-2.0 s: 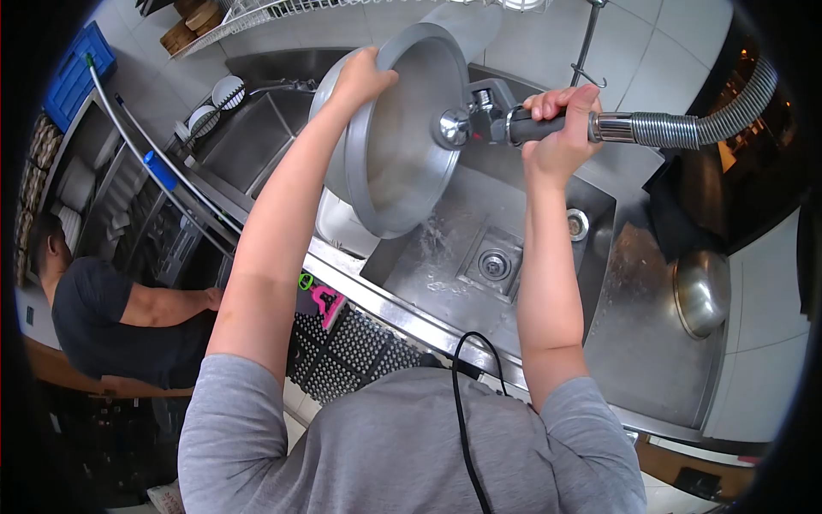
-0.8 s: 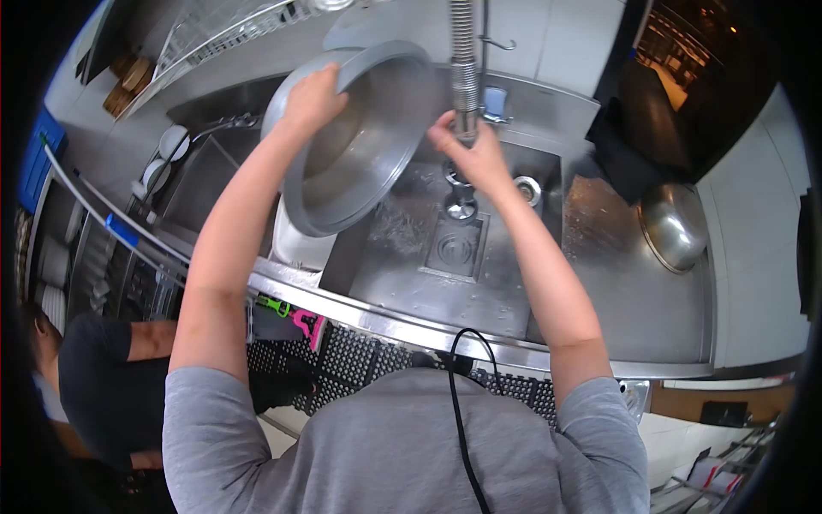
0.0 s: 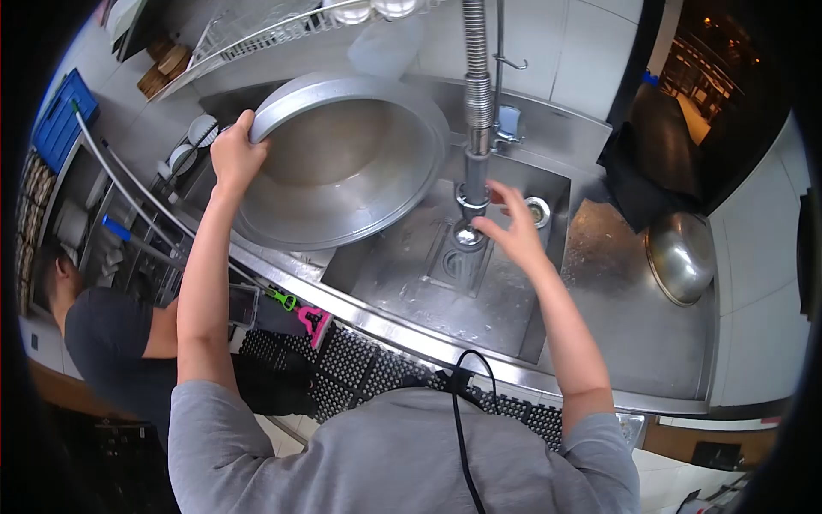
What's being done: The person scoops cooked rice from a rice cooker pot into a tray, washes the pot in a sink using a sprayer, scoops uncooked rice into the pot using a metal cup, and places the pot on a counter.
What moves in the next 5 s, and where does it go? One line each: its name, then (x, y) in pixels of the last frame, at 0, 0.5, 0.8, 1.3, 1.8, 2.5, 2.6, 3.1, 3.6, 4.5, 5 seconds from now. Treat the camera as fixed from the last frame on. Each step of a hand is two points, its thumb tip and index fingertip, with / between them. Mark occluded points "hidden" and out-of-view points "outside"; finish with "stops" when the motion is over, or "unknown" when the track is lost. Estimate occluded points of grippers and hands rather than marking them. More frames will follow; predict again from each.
large aluminum rice cooker pot: (340, 159) (305, 255) (477, 336) (690, 491) outside (667, 505) (669, 503) (684, 489) (716, 470) (748, 446) hidden
left hand: (263, 137)/(252, 126) (158, 234)/(139, 211) (226, 262)/(193, 235) unknown
right hand: (475, 224)/(489, 185) (533, 408)/(551, 395) outside/(573, 511) unknown

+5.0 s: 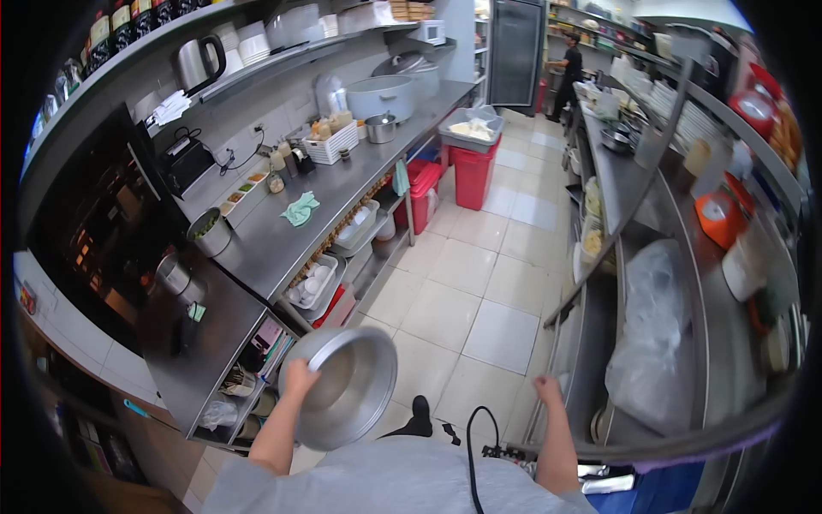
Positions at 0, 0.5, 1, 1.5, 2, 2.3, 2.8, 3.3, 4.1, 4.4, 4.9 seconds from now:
large aluminum rice cooker pot: (340, 385) (376, 209) (347, 174) (320, 184) (307, 178) stops
gray tray of cooked rice: (471, 128) (471, 128) (471, 128) (471, 128) (471, 128) (471, 128) (471, 128) (473, 128) (482, 117) stops
tall red plastic bin: (471, 176) (471, 176) (471, 176) (471, 176) (471, 176) (471, 176) hidden hidden (482, 140) (482, 135) (482, 143)
left hand: (317, 373)/(310, 364) (330, 175)/(328, 168) (313, 165)/(310, 165) (294, 199)/(292, 202) (355, 83)/(350, 77) (429, 72)/(428, 68) (453, 105)/(450, 102) stops
right hand: (532, 381)/(538, 379) (558, 372)/(560, 376) (568, 267)/(570, 272) (541, 210)/(545, 213) (555, 200)/(559, 204) (516, 155)/(519, 159) (491, 142)/(499, 148) (489, 142)/(494, 147) (501, 125)/(504, 128) (505, 121)/(506, 125) (437, 160)/(436, 163)

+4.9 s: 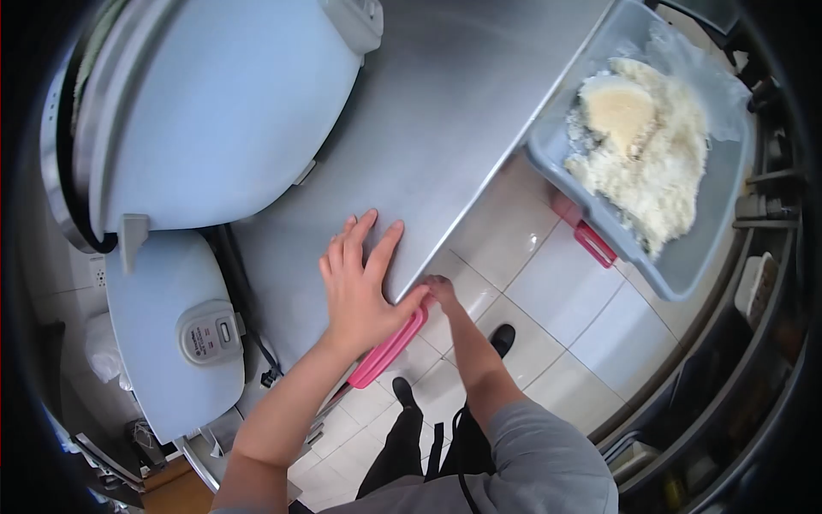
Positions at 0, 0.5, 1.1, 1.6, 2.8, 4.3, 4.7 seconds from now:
blue rice storage bin: hidden hidden (487, 279) (487, 342) stops
blue plastic lid: hidden hidden (478, 291) (451, 406) (403, 482) (386, 471) (397, 470)
left hand: (414, 289)/(395, 224) (414, 291)/(394, 227) (415, 291)/(394, 241) (416, 286)/(396, 240) (361, 457)/(353, 448) (384, 498)/(377, 495) (388, 500)/(382, 497)
right hand: (427, 275)/(422, 279) (415, 250)/(412, 248) (527, 325)/(517, 320) (409, 393)/(405, 388) (449, 484)/(455, 461) (481, 361)/(480, 355) (493, 338)/(483, 326)

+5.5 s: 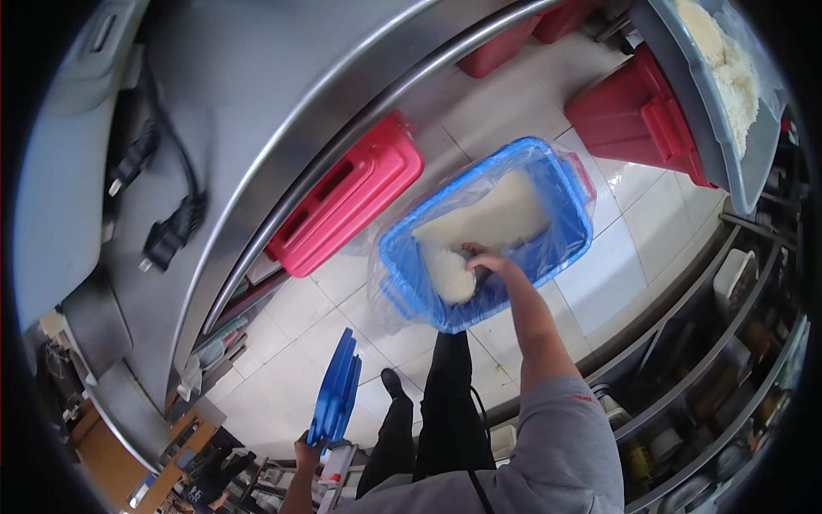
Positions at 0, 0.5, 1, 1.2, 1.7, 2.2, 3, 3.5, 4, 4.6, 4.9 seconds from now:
blue plastic lid: (335, 391) (320, 435) (291, 483) (295, 486) (320, 500) (305, 489) (315, 450) (332, 451) (302, 452) (294, 484) (305, 487)
metal cup: (460, 272) (514, 287) (393, 462) (201, 503) hidden hidden (506, 230) (449, 239) (487, 307) (123, 492) hidden
left hand: (326, 440)/(320, 437) (316, 463)/(310, 458) (308, 481)/(300, 472) (318, 483)/(308, 473) (343, 492)/(340, 486) (331, 483)/(330, 479) (318, 486)/(310, 480) (323, 487)/(315, 480) (305, 480)/(301, 473) (313, 479)/(310, 471) (329, 481)/(327, 475)
right hand: (467, 267)/(461, 246) (548, 297)/(539, 253) outside/(412, 444) outside/(193, 492) unknown

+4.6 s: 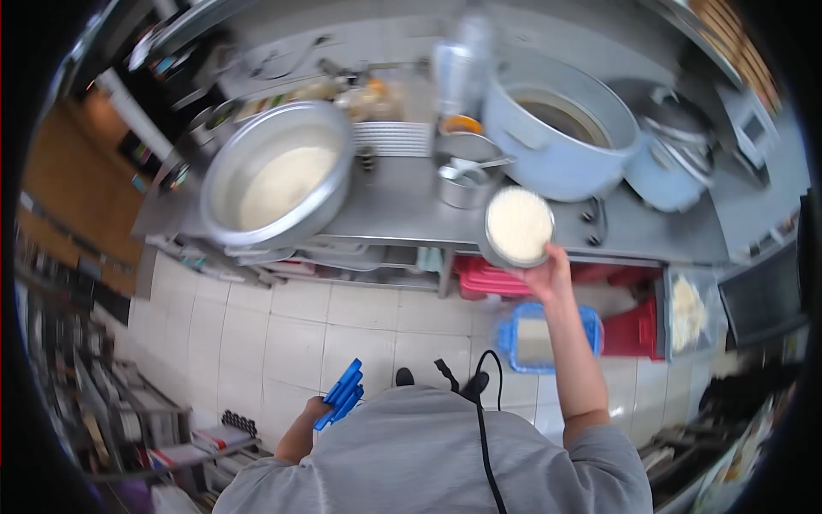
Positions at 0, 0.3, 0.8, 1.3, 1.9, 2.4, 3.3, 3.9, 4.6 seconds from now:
blue plastic lid: (342, 393) (321, 410) (332, 410) (367, 376) (377, 408) (386, 387) (330, 403) (336, 416) (383, 376)
metal cup: (518, 227) (327, 103) (286, 78) (570, 338) (537, 333) (539, 334) (430, 136) (271, 70) (569, 341)
left hand: (334, 409)/(327, 403) (320, 427)/(313, 423) (328, 423)/(321, 421) (348, 395)/(342, 390) (363, 424)/(355, 419) (365, 411)/(358, 406) (327, 422)/(324, 417) (332, 433)/(325, 430) (357, 406)/(353, 398)
right hand: (548, 244)/(528, 227) (324, 108)/(357, 74) (305, 113)/(298, 53) (564, 336)/(588, 340) (530, 334)/(548, 337) (549, 343)/(543, 343) (464, 138)/(454, 134) (296, 87)/(263, 48) (558, 342)/(580, 345)

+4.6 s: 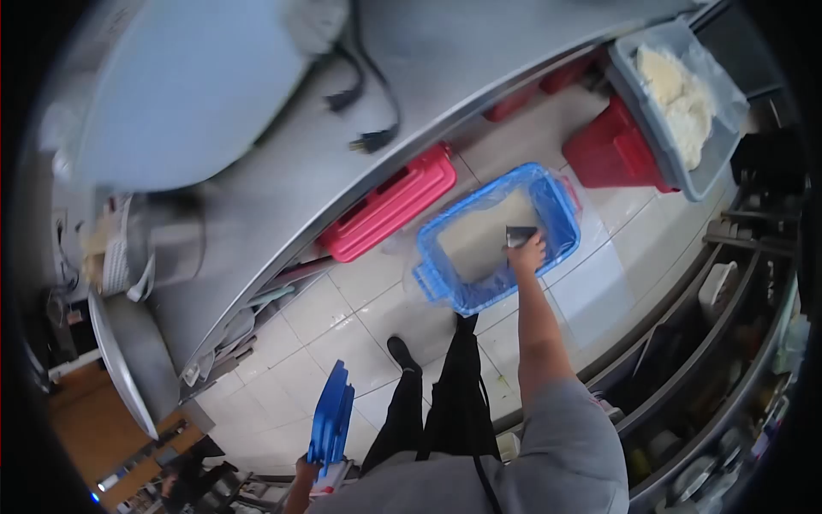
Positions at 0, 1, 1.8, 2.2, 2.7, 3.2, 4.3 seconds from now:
blue plastic lid: (331, 418) (336, 414) (320, 449) (330, 453) (325, 428) (336, 415) (336, 407)
metal cup: (520, 238) (490, 257) (70, 380) hidden (240, 355) (522, 236) (492, 265)
left hand: (323, 465)/(318, 458) (323, 464)/(320, 457) (326, 466)/(323, 461) (337, 469)/(336, 465) (326, 449)/(324, 441) (324, 467)/(318, 458) (318, 460)/(315, 452)
right hand: (504, 249)/(541, 232) (512, 270)/(510, 258) (64, 392)/(64, 357) unknown

